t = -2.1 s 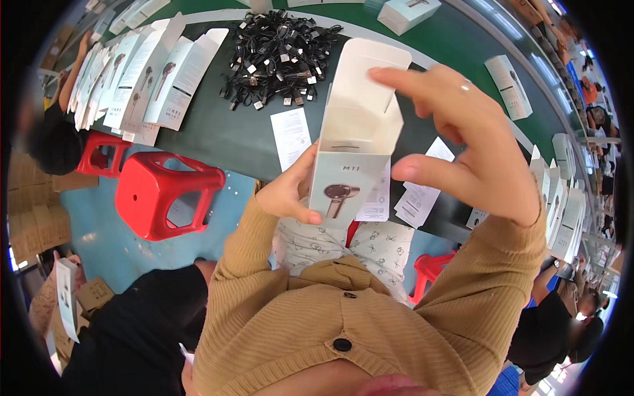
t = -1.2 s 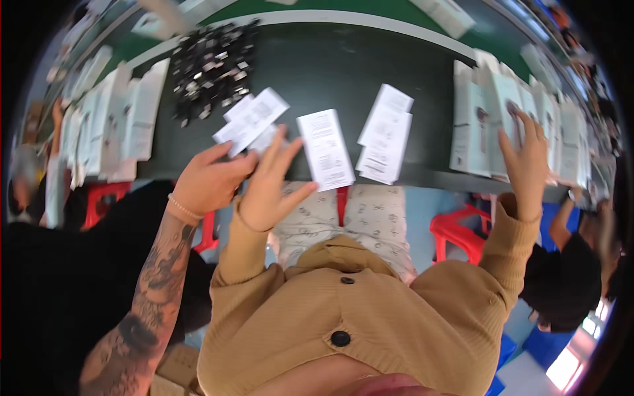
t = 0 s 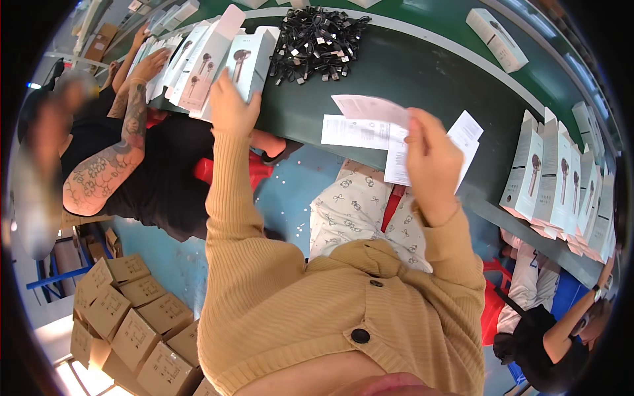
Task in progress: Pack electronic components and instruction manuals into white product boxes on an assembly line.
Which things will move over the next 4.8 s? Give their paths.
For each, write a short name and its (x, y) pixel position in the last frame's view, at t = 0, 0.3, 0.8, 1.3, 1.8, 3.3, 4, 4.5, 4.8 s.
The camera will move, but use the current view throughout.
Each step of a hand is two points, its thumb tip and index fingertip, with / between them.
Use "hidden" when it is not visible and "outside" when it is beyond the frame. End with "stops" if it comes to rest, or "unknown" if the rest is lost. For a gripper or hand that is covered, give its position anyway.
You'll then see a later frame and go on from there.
white product box: (248, 65) (280, 94) (398, 159) (375, 154) (354, 164) (520, 158) (588, 181) (600, 182) (597, 191)
white instruction leaflet: (374, 110) (445, 114) (478, 117) (445, 124) hidden hidden hidden hidden hidden
left hand: (257, 93)/(227, 70) (299, 153)/(254, 121) (364, 195)/(358, 150) (355, 214)/(343, 165) (340, 219)/(329, 168) (439, 255)/(439, 156) (539, 217)/(531, 167) (557, 238)/(551, 187) (557, 235)/(553, 195)
right hand: (406, 125)/(407, 119) (485, 143)/(485, 129) (525, 139)/(523, 122) (504, 127)/(492, 108) (399, 93)/(397, 69) (494, 227)/(531, 208) (594, 196)/(602, 193) (595, 210)/(606, 203) (582, 181)/(592, 167)

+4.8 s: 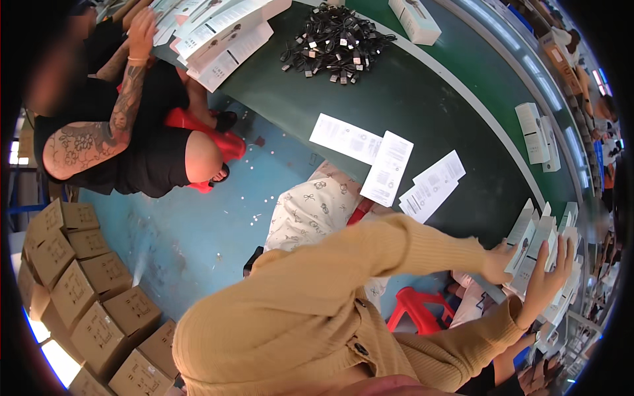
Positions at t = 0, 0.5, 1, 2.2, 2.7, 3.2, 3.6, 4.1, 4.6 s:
white product box: (226, 28) (237, 20) (263, 87) (391, 203) (403, 218) (370, 192) (326, 171) (340, 172) (407, 194)
white instruction leaflet: (345, 139) (355, 141) (468, 181) (471, 271) (443, 227) (387, 171) (319, 182) (333, 193) hidden
black USB cable: hidden hidden hidden hidden hidden hidden (357, 64) (391, 150) hidden
left hand: (512, 284)/(516, 249) (254, 35)/(232, 2) (257, 153)/(288, 91) (364, 250)/(373, 202) (368, 261)/(385, 203) (343, 242)/(355, 183) (321, 224)/(320, 168) (332, 223)/(329, 164) (379, 257)/(388, 192)
right hand: (549, 244)/(562, 235) (335, 169)/(341, 140) (482, 191)/(479, 184) (490, 277)/(488, 273) (475, 229)/(482, 217) (413, 183)/(417, 153) (351, 64)/(363, 57) (408, 158)/(414, 144) (381, 271)/(415, 232)

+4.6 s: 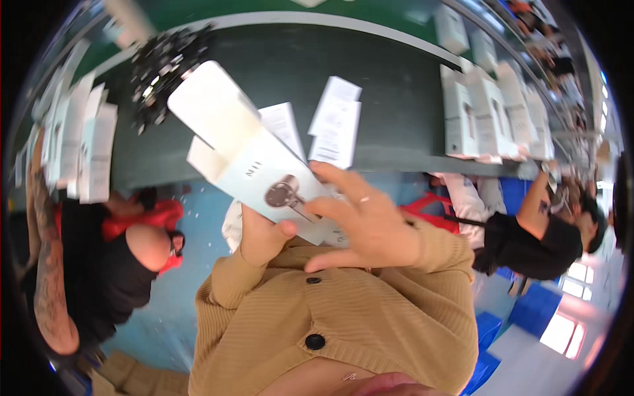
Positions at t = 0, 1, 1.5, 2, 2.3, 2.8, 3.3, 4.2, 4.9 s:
white product box: (266, 173) (480, 111) (480, 111) (480, 111) (480, 111) hidden hidden hidden hidden
white product box: (99, 153) (99, 153) (107, 138) (153, 144) (167, 140) (106, 166) (115, 216) (190, 180) (236, 199)
white instruction leaflet: (281, 127) (281, 127) (280, 140) (319, 116) (290, 137) (295, 126) (326, 108) (203, 120) (244, 138)
left hand: (306, 236)/(283, 166) (97, 161)/(68, 158) (118, 167)/(87, 153) (132, 166)/(141, 141) (158, 153)/(128, 133) (117, 188)/(85, 170) (125, 238)/(113, 210) (167, 219)/(189, 178) (225, 255)/(233, 197)
right hand: (317, 248)/(310, 196) (330, 164)/(330, 133) (299, 176)/(293, 164) (330, 126)/(328, 120) (318, 137)/(316, 129) (333, 126)/(329, 117) (360, 100)/(357, 94) (240, 91)/(217, 78) (276, 99)/(253, 101)

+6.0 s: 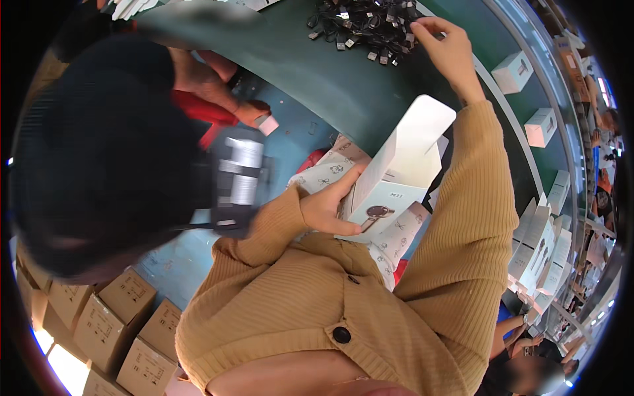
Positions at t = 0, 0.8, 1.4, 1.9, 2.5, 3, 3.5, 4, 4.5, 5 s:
white product box: (392, 186) (443, 173) (549, 262) (558, 258) (558, 258) (558, 258) (558, 258) (558, 258) hidden hidden
white product box: hidden hidden (428, 104) (428, 104) (320, 64) (345, 99) (377, 136) (385, 145) (401, 163) (381, 155)
white instruction leaflet: (421, 162) (421, 162) (421, 162) (421, 162) (420, 152) (420, 157) (426, 160) (426, 155) (509, 183) (386, 154)
left hand: (360, 231)/(373, 167) (414, 239)/(426, 162) (421, 119)/(438, 61) (379, 105)/(379, 55) (268, 73)/(298, 61) (325, 157)/(325, 93) (340, 191)/(340, 123) (349, 199)/(354, 130) (355, 213)/(368, 144) (343, 211)/(349, 142)
right hand: (415, 27)/(418, 24) (462, 277)/(490, 242) (519, 285)/(544, 282) (547, 274)/(559, 274) (396, 191)/(408, 168) (409, 194)/(413, 183) (443, 188)/(443, 181) (432, 196)/(428, 184) (553, 216)/(559, 205) (453, 148)/(457, 121)

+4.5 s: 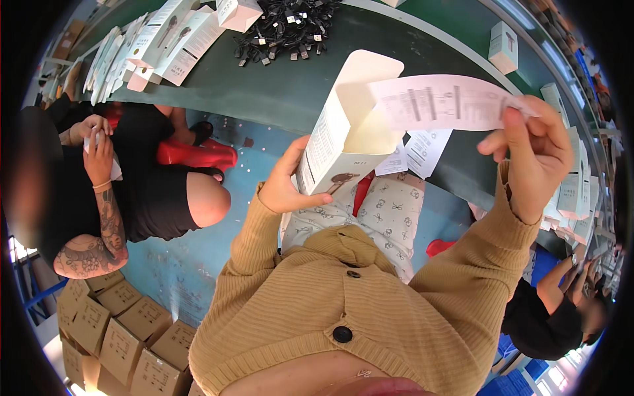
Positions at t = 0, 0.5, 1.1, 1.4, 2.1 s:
white product box: (347, 139) (328, 139) (295, 135) (314, 133) (408, 124)
white instruction leaflet: (446, 102) (342, 139) (292, 141) (310, 143) (379, 132)
black USB cable: hidden hidden (324, 31) (346, 7) hidden
left hand: (330, 201)/(319, 136) (320, 203)/(304, 141) (303, 198)/(285, 145) (317, 198)/(298, 141) (402, 226)/(380, 136)
right hand: (514, 107)/(515, 93) (360, 98)/(355, 75) (328, 31)/(327, 26) (365, 14)/(356, 5) (388, 223)/(431, 163)

